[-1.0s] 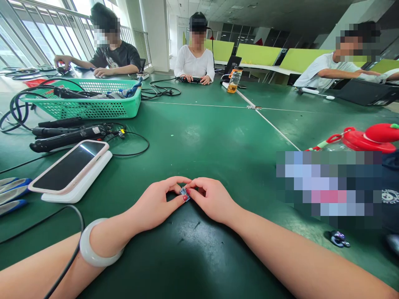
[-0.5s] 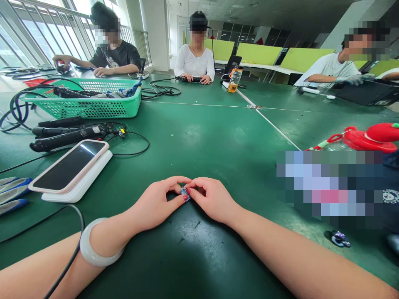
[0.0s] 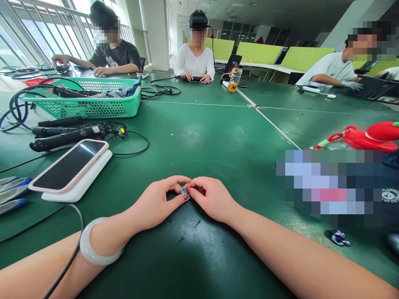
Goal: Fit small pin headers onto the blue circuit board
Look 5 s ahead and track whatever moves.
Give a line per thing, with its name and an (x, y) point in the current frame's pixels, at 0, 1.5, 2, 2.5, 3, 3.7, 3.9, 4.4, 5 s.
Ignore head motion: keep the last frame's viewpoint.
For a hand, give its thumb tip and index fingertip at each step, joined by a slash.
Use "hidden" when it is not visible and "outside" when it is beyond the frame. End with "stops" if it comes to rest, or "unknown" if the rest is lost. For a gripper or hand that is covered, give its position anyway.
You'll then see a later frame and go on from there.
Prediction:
small blue circuit board: (185, 193) (185, 193) (185, 194) (185, 194) (185, 194) (185, 194) (185, 194) (185, 194) (182, 185)
left hand: (187, 195)/(192, 182) (187, 195)/(192, 182) (187, 195)/(192, 183) (187, 195)/(192, 182) (187, 195)/(192, 183) (187, 195)/(191, 182) (186, 195)/(191, 182) (187, 195)/(192, 182) (184, 187)/(185, 174)
right hand: (188, 189)/(184, 193) (189, 190)/(185, 194) (189, 190)/(185, 194) (188, 189)/(184, 194) (189, 189)/(185, 194) (188, 189)/(184, 194) (189, 189)/(184, 194) (188, 190)/(184, 194) (190, 186)/(180, 183)

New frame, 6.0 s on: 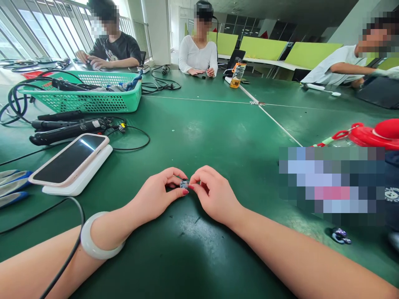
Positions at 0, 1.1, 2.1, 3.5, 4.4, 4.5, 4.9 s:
small blue circuit board: (185, 184) (177, 172) (184, 184) (178, 174) (183, 184) (182, 185) (178, 173)
left hand: (188, 189)/(186, 180) (183, 174)/(176, 170) (190, 192)/(180, 185) (186, 181)/(173, 176) (190, 193)/(175, 184) (189, 192)/(176, 184) (184, 175)/(176, 173)
right hand: (193, 183)/(192, 188) (180, 201)/(181, 203) (194, 180)/(190, 187) (194, 177)/(191, 179) (192, 181)/(188, 183) (192, 182)/(187, 184) (186, 190)/(185, 184)

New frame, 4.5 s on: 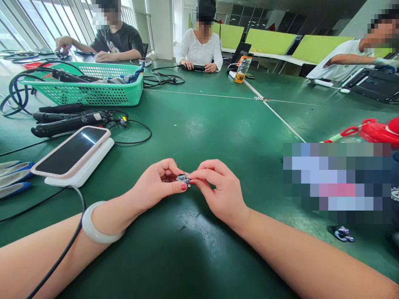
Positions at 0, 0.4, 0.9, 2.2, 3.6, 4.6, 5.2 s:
small blue circuit board: (183, 179) (180, 167) (183, 171) (184, 173) (181, 169) (185, 175) (185, 180)
small silver pin header: (185, 185) (185, 185) (186, 190) (190, 187) hidden (193, 177) (189, 179)
left hand: (191, 186)/(177, 178) (186, 169)/(177, 167) (188, 173)/(180, 171) (190, 178)/(182, 172) (187, 172)/(179, 169) (191, 181)/(181, 174) (193, 187)/(185, 179)
right hand: (194, 176)/(188, 178) (187, 185)/(187, 178) (188, 186)/(189, 189) (197, 181)/(199, 188) (184, 189)/(181, 183) (198, 175)/(197, 181) (196, 176)/(192, 181)

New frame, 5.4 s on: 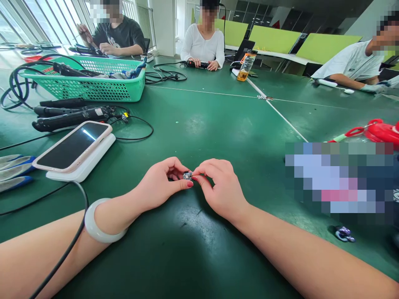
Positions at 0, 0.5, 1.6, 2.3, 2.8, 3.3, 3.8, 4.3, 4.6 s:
small blue circuit board: (188, 176) (187, 169) (184, 168) (188, 172) (189, 176) (186, 174) (153, 159) (128, 148) (172, 167)
small silver pin header: (191, 175) (191, 169) (189, 168) (192, 171) hidden hidden hidden hidden hidden
left hand: (195, 183)/(186, 175) (192, 173)/(185, 168) (190, 172)/(181, 167) (194, 178)/(185, 171) (194, 175)/(194, 172) (189, 178)/(195, 170) (125, 156)/(127, 154) (136, 152)/(136, 146) (178, 175)/(181, 165)
right hand: (197, 173)/(193, 178) (192, 175)/(190, 167) (197, 171)/(191, 169) (196, 174)/(189, 168) (186, 181)/(186, 167) (189, 178)/(193, 156) (204, 170)/(203, 156) (200, 171)/(197, 161) (188, 184)/(188, 177)

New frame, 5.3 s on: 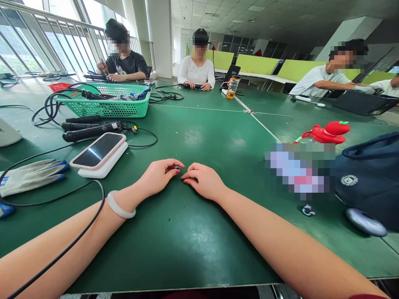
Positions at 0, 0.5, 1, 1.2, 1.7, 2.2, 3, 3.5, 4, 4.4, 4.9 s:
small blue circuit board: (176, 168) (143, 152) (154, 158) (158, 160) (177, 168) (181, 170) (183, 175) (181, 175) (169, 162) (175, 165) (178, 169)
left hand: (179, 171)/(183, 169) (145, 155)/(148, 154) unknown
right hand: (184, 180)/(181, 179) (188, 176)/(186, 180) (189, 176)/(187, 180) (189, 174)/(187, 177) (190, 168)/(192, 172) (188, 170)/(190, 174) (185, 174)/(188, 179) (185, 174)/(188, 179) (174, 197)/(168, 193) (178, 187)/(177, 186) (179, 187)/(181, 188)

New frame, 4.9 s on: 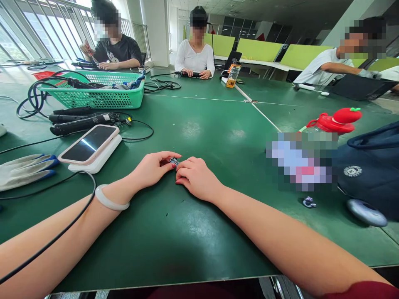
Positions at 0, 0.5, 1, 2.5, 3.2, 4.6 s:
small blue circuit board: (174, 162) (175, 164) (177, 172) (176, 168) (177, 173) (177, 166)
left hand: (175, 164)/(180, 158) (177, 167)/(179, 162) (183, 177)/(178, 172) (179, 174)/(178, 167) (183, 181)/(180, 173) (181, 173)/(177, 165)
right hand: (175, 181)/(178, 181) (181, 172)/(181, 176) (181, 168)/(179, 171) (194, 166)/(194, 171) (184, 169)/(181, 173) (184, 167)/(182, 169)

